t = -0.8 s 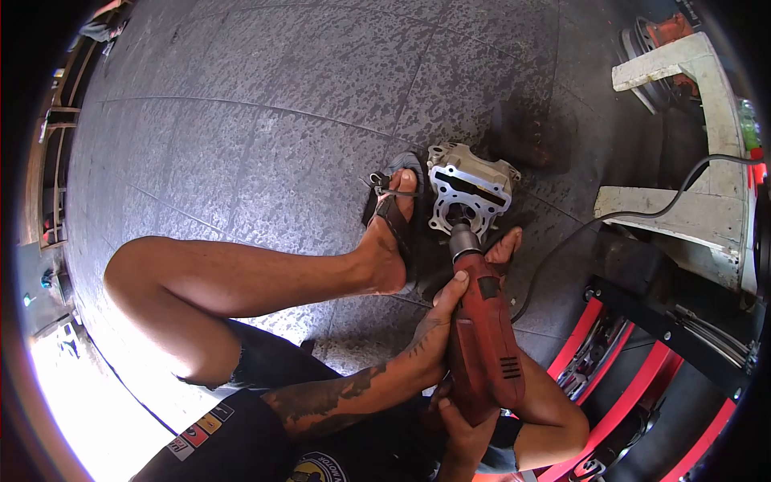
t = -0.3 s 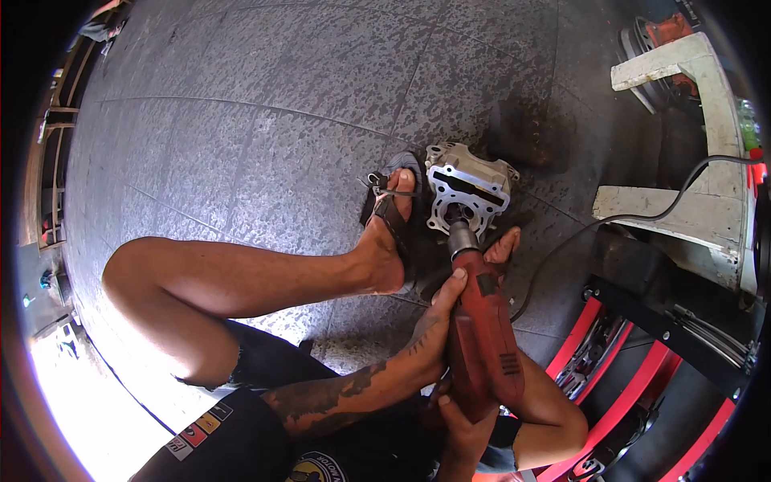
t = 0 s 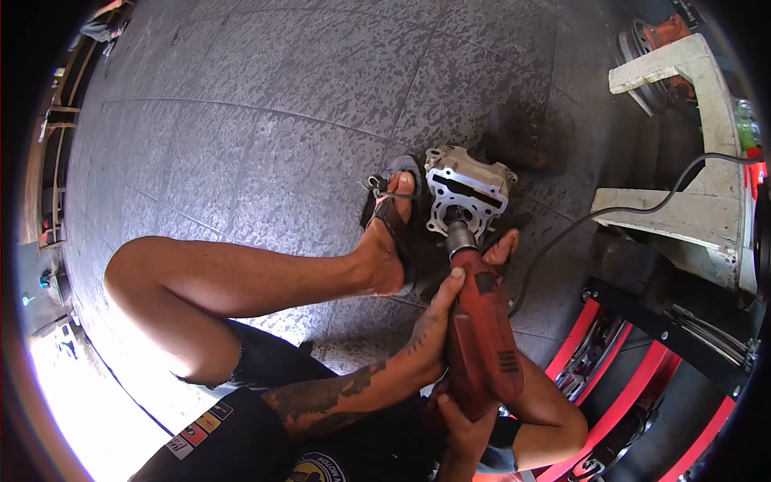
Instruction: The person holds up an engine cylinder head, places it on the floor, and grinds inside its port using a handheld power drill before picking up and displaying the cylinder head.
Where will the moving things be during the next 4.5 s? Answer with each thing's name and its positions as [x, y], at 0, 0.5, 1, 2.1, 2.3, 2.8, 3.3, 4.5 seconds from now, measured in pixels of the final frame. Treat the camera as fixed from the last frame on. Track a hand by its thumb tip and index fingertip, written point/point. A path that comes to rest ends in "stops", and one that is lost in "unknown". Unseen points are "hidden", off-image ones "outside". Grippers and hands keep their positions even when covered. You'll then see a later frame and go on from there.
red corded power drill: [482, 323] [485, 325] [484, 315] [481, 311] [480, 307] [480, 302] [481, 322] [492, 390]
left hand: [455, 267]/[480, 282] [460, 264]/[483, 280] [463, 258]/[483, 276] [461, 254]/[481, 271] [459, 249]/[480, 266] [466, 240]/[494, 253] [461, 266]/[483, 280] [489, 348]/[504, 358]
right hand: [436, 394]/[461, 361] [438, 395]/[463, 363] [438, 382]/[463, 352] [439, 379]/[460, 351] [436, 376]/[454, 353] [438, 370]/[458, 345] [436, 390]/[460, 361] [438, 442]/[478, 411]

